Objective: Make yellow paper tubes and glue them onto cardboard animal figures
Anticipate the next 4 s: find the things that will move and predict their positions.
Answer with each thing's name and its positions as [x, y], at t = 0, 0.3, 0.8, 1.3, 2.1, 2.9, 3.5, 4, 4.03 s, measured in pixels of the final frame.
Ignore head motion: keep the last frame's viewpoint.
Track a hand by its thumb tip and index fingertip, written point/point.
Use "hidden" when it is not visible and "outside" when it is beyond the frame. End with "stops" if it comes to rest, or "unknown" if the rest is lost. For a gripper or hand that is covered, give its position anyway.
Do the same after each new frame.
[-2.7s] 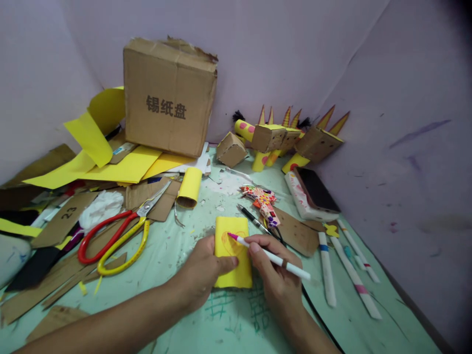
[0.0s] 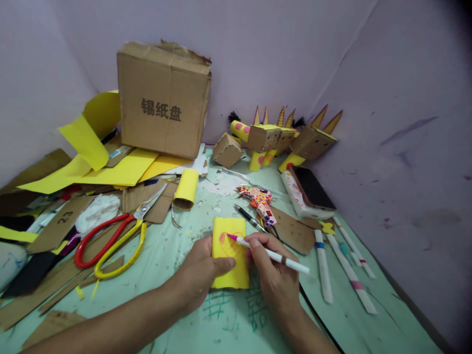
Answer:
right hand: [252, 239]/[244, 245] [247, 241]/[240, 244] [252, 239]/[247, 247] [249, 239]/[243, 247] [251, 240]/[244, 248] [251, 242]/[245, 256] [255, 240]/[247, 248] stops

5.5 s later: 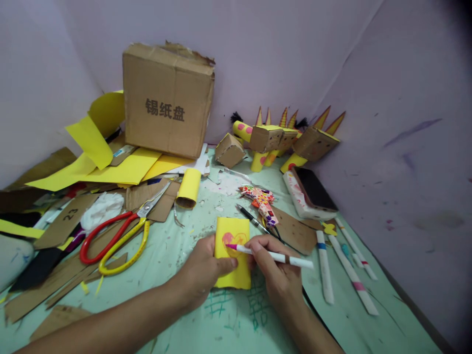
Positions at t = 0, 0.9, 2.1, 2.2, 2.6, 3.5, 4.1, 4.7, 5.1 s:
right hand: [252, 242]/[246, 254] [253, 244]/[248, 256] [251, 243]/[243, 252] [249, 241]/[242, 249] [253, 240]/[244, 246] [254, 243]/[247, 254] [255, 239]/[249, 251] [256, 238]/[248, 249] [262, 237]/[257, 252]

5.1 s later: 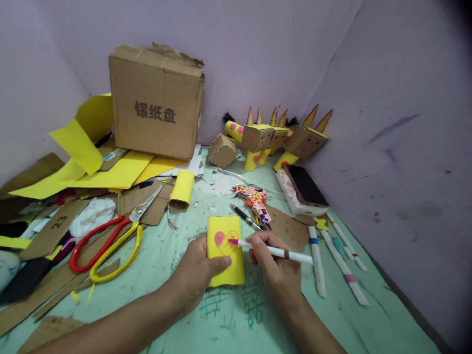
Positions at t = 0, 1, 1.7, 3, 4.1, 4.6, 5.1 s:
white marker with pink tip: [271, 250] [263, 256] [259, 257] [265, 254] stops
left hand: [237, 261]/[237, 244] [228, 254]/[227, 241] stops
right hand: [254, 236]/[250, 251] [244, 243]/[236, 246] [242, 245]/[234, 247] [247, 240]/[239, 243] stops

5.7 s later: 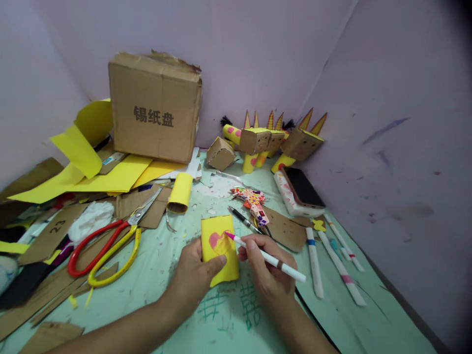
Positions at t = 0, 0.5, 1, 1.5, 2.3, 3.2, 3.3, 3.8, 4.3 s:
white marker with pink tip: [265, 256] [268, 254] [269, 257] [268, 253] [267, 255] [260, 259] [263, 254] [257, 262] [265, 257]
left hand: [229, 256]/[227, 244] [230, 254]/[226, 241] [229, 255]/[225, 243] [230, 256]/[225, 242] [229, 258]/[226, 243] [229, 260]/[227, 246] [228, 262]/[227, 245] [225, 266]/[226, 254] [223, 267]/[228, 247]
right hand: [248, 242]/[240, 245] [249, 239]/[242, 242] [251, 241]/[245, 252] [251, 239]/[243, 244] [250, 242]/[241, 245] [243, 246]/[236, 252] [247, 243]/[239, 247] [242, 250]/[237, 255] [246, 245]/[240, 244]

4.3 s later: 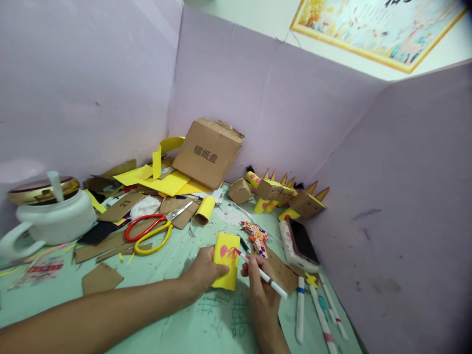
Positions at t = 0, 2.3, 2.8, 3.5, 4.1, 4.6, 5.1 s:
white marker with pink tip: [262, 273] [254, 272] [270, 272] [270, 275] [274, 278] stops
right hand: [251, 258]/[245, 260] [236, 265]/[246, 261] [266, 256]/[255, 245] [255, 261]/[250, 260] [262, 262]/[255, 264] stops

